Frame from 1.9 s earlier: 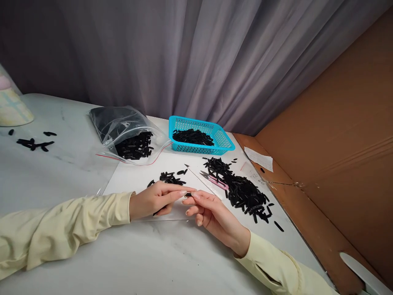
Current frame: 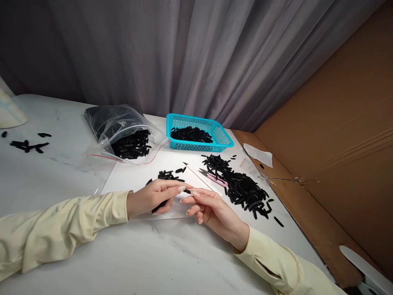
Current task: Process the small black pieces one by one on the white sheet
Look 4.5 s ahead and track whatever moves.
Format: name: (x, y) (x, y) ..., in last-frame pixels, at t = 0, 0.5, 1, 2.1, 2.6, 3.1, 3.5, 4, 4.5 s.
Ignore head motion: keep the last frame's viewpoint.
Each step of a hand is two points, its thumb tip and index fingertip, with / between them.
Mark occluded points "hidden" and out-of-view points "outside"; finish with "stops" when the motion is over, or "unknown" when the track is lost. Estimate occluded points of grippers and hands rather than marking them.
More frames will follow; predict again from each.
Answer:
small black piece: (187, 191) (188, 191) (187, 192) (188, 192) (188, 193) (187, 193) (187, 193) (186, 194) (180, 189)
left hand: (184, 188)/(194, 188) (184, 190)/(193, 190) (186, 190)/(193, 189) (186, 193)/(193, 189) (185, 191)/(192, 188) (182, 193)/(193, 193) (181, 194)/(190, 197) (181, 194)/(182, 206) (176, 187)/(181, 197)
right hand: (192, 192)/(183, 189) (192, 191)/(184, 189) (192, 193)/(185, 190) (192, 198)/(187, 191) (193, 198)/(187, 190) (193, 196)/(187, 188) (192, 196)/(184, 190) (191, 192)/(184, 188) (197, 173)/(185, 166)

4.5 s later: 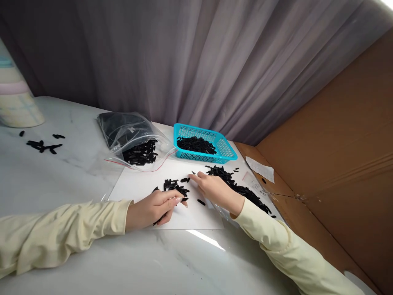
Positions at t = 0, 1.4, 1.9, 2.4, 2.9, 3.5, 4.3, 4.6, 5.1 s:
white-handled craft knife: (210, 195) hidden hidden (311, 202) (229, 192) (219, 199) (208, 202) (230, 197) (249, 234)
small black piece: (185, 199) (186, 205) (186, 206) (186, 205) (187, 206) (187, 216) (181, 211) (181, 211) (180, 215)
left hand: (182, 198)/(185, 208) (184, 203)/(185, 214) (182, 202)/(185, 215) (182, 201)/(186, 214) (182, 203)/(186, 215) (178, 213)/(180, 223) (181, 203)/(168, 219) (183, 201)/(168, 219) (184, 204)/(167, 220)

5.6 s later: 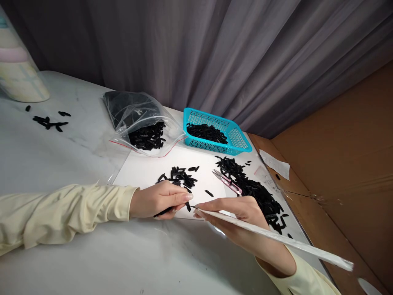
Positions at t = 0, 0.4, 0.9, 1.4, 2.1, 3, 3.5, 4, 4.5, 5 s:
white-handled craft knife: (270, 236) (267, 250) (224, 254) (207, 253) (265, 241) (262, 246) (232, 251) (219, 251) (231, 243) (270, 232)
small black piece: (189, 206) (188, 204) (188, 198) (188, 196) (189, 202) (189, 202) (188, 199) (187, 198) (190, 198) (191, 204)
left hand: (194, 196)/(174, 210) (194, 194)/(174, 207) (193, 186)/(179, 202) (189, 187)/(178, 201) (194, 190)/(179, 209) (191, 190)/(177, 210) (192, 187)/(180, 204) (187, 188)/(176, 204) (193, 189)/(180, 206) (192, 192)/(180, 213)
right hand: (202, 214)/(195, 211) (206, 215)/(194, 211) (201, 210)/(192, 210) (199, 218)/(187, 211) (205, 210)/(200, 210) (205, 209)/(194, 207) (204, 209)/(192, 210) (202, 211)/(190, 209) (205, 201)/(196, 198) (210, 205)/(206, 203)

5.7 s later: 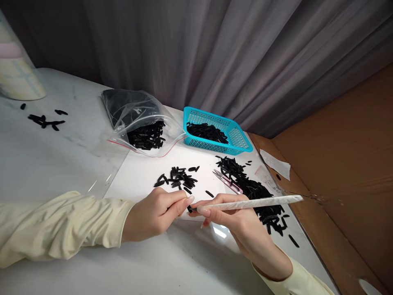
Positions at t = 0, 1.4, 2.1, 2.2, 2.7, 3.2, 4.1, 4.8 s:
white-handled craft knife: (249, 204) (226, 200) (255, 212) (250, 205) (238, 195) (231, 218) (204, 230) (204, 230)
small black piece: (190, 209) (190, 219) (189, 207) (189, 207) (189, 206) hidden hidden hidden
left hand: (186, 200)/(173, 216) (187, 208)/(177, 223) (190, 194)/(170, 214) (189, 195)/(170, 213) (191, 197)/(172, 216) (215, 123)/(213, 118) (199, 163)/(200, 184) (207, 175)/(195, 200)
right hand: (201, 210)/(202, 214) (198, 215)/(194, 215) (196, 212)/(201, 221) (197, 209)/(203, 217) (200, 207)/(204, 214) (213, 189)/(204, 182) (179, 204)/(179, 198) (184, 191)/(182, 200)

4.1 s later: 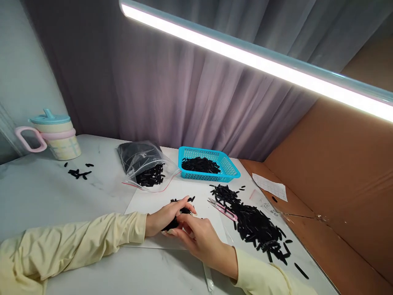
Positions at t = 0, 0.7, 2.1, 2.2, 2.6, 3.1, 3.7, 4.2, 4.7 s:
handful of small black pieces: (174, 222) (171, 226) (167, 224) (167, 225) (166, 222) (166, 223) (166, 221) hidden hidden
left hand: (189, 192)/(195, 212) (197, 202)/(190, 227) (178, 219)/(189, 214) (178, 219)/(188, 213) (180, 219)/(188, 201) (182, 221)/(190, 209) (179, 216)/(188, 212) stops
right hand: (175, 230)/(177, 225) (179, 217)/(179, 228) (192, 211)/(193, 221) (192, 212)/(193, 220) (189, 221)/(181, 208) (192, 211)/(197, 219) (193, 213)/(192, 216) (192, 212)/(192, 220) (192, 212)/(190, 221)

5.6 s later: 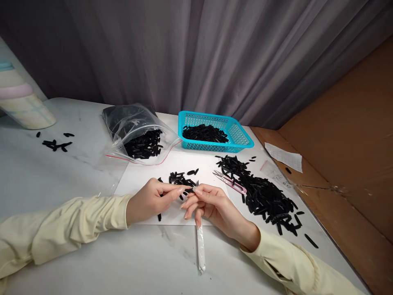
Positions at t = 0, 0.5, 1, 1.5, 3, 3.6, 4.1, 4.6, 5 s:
handful of small black pieces: hidden (161, 199) (160, 201) (159, 203) hidden (154, 180) (156, 183) (160, 194) (165, 203)
small black piece: (189, 190) (190, 192) (189, 193) (189, 195) (226, 190) hidden hidden hidden hidden
small black piece: hidden hidden hidden hidden hidden hidden hidden (179, 187) (191, 198)
left hand: (181, 190)/(188, 199) (178, 194)/(191, 189) (177, 195)/(190, 190) (176, 198)/(191, 188) (178, 180)/(189, 181) (171, 162)/(177, 178) (168, 157)/(168, 178) (181, 170)/(186, 179) (182, 202)/(196, 190)
right hand: (195, 188)/(194, 200) (196, 189)/(191, 202) (194, 191)/(190, 204) (195, 192)/(190, 201) (221, 195)/(223, 204) (182, 202)/(192, 197) (154, 186)/(154, 185) (174, 187)/(179, 192) (194, 195)/(194, 196)

